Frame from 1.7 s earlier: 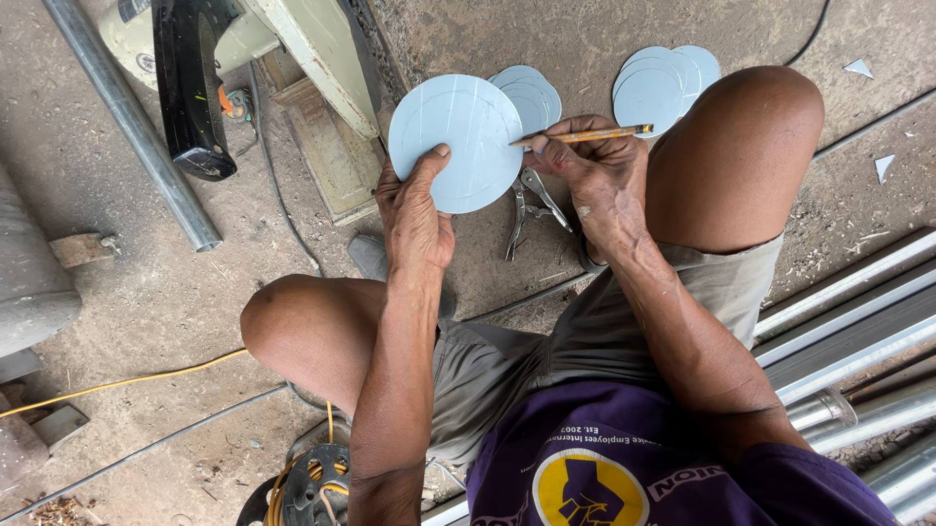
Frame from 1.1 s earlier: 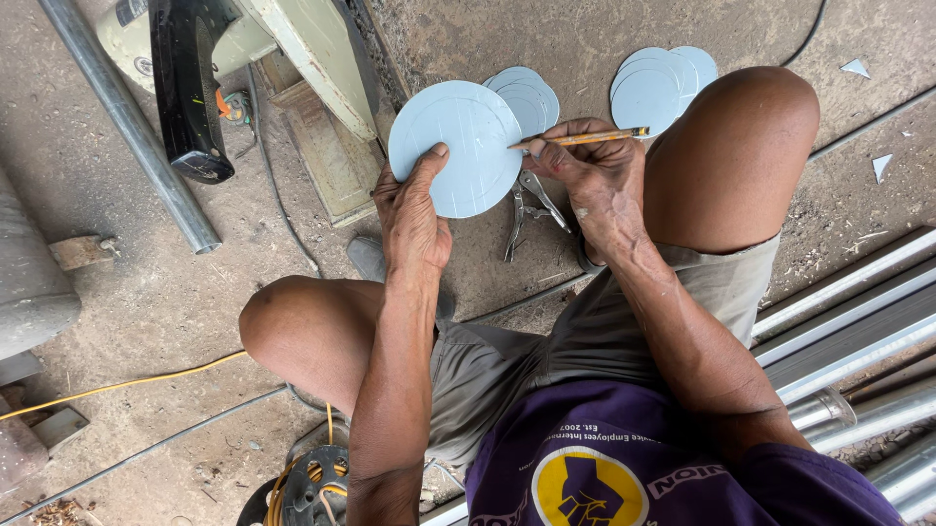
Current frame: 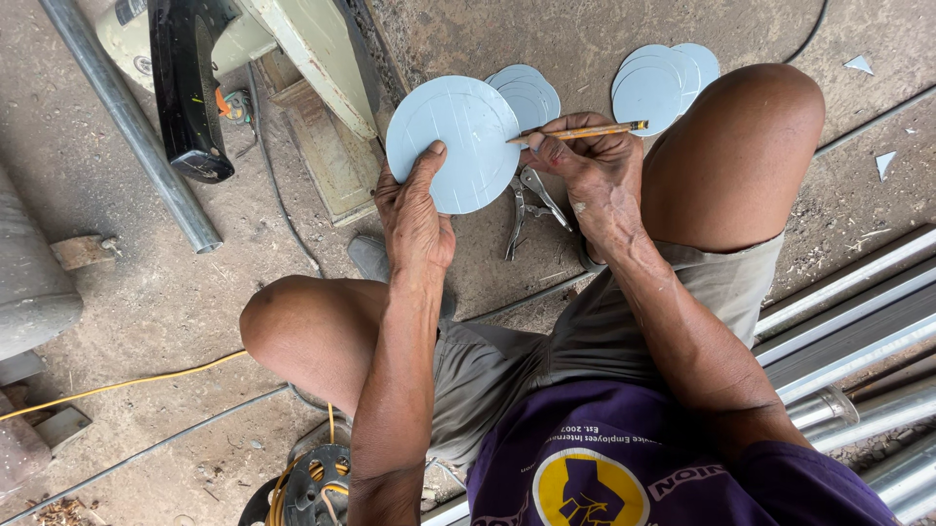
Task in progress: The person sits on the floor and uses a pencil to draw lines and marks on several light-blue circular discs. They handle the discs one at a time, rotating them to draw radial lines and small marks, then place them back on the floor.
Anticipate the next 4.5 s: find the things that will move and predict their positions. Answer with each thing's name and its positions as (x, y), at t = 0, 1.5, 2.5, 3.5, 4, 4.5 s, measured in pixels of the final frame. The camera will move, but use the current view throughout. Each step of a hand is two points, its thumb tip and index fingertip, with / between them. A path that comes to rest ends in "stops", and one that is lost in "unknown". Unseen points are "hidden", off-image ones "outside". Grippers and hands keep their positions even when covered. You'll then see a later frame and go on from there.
yellow wooden pencil: (578, 133) (728, 49) hidden outside hidden hidden
light-blue circular disc: (453, 145) (442, 120) (462, 147) (516, 97) stops
light-blue circular disc: (646, 99) (646, 99) (646, 99) (646, 99) (654, 66) (654, 65)
left hand: (439, 153)/(421, 135) (426, 134)/(415, 110) (414, 145)/(433, 136) (476, 78)/(457, 104) (665, 86)/(650, 27) (658, 77)/(661, 17)
right hand: (538, 139)/(537, 139) (673, 46)/(678, 43) (762, 48)/(755, 65) outside unknown

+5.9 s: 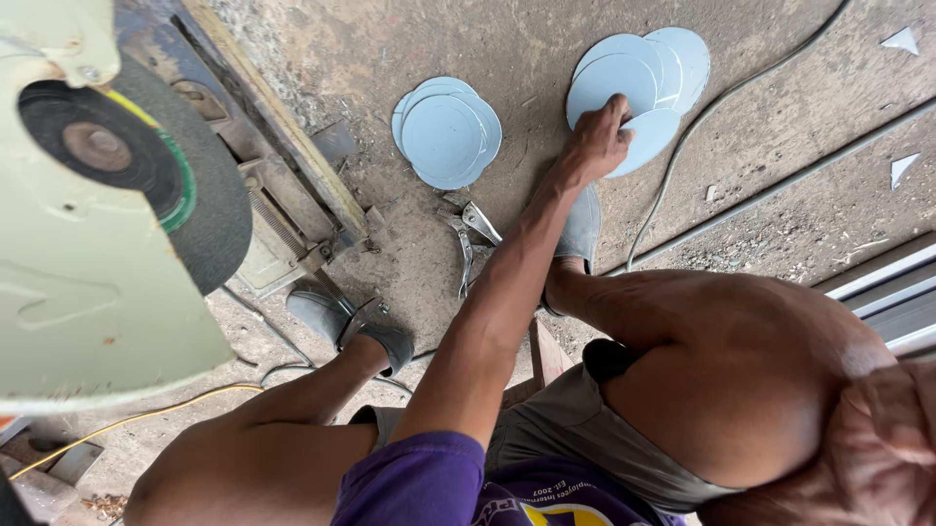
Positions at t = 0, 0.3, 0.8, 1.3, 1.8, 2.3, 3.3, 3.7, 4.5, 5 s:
light-blue circular disc: (632, 139) (562, 197) (358, 480) (336, 517) (344, 505) (345, 492) (325, 487) (309, 486) (318, 472) (313, 479)
left hand: (634, 121)/(630, 109) (530, 185)/(535, 180) (265, 520)/(281, 501) outside outside outside/(281, 514) outside/(259, 516) outside/(245, 518) (266, 515)/(258, 496) (262, 525)/(254, 505)
right hand: outside outside outside outside outside outside outside outside outside/(404, 514) outside/(397, 519)

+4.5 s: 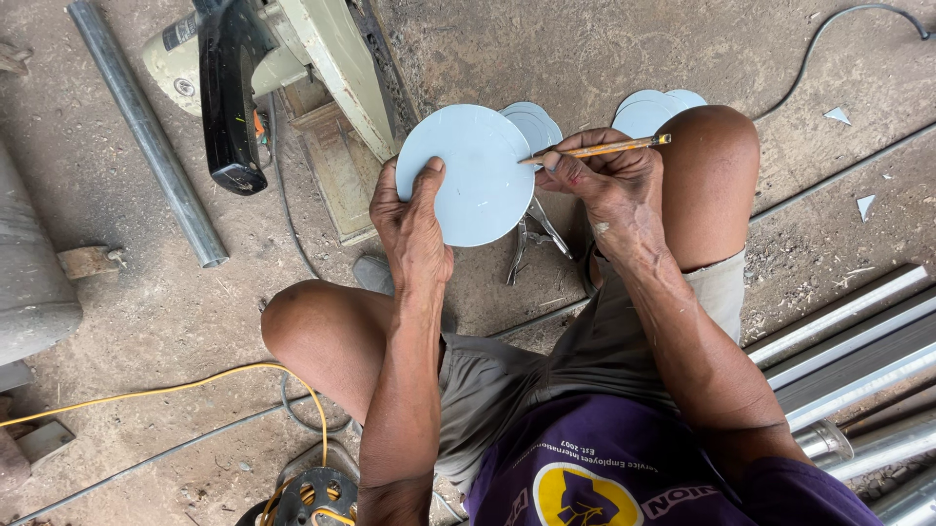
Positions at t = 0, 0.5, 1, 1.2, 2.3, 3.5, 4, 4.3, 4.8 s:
yellow wooden pencil: (594, 150) (589, 152) (585, 151) (579, 163) (589, 152) (595, 150) (583, 166) stops
right hand: (553, 158)/(556, 150) (549, 159)/(551, 152) (543, 160)/(543, 156) (539, 171)/(541, 166) (550, 158)/(551, 152) (555, 156)/(556, 152) (543, 172)/(545, 166) (547, 161)/(548, 159) (550, 168)/(552, 163)

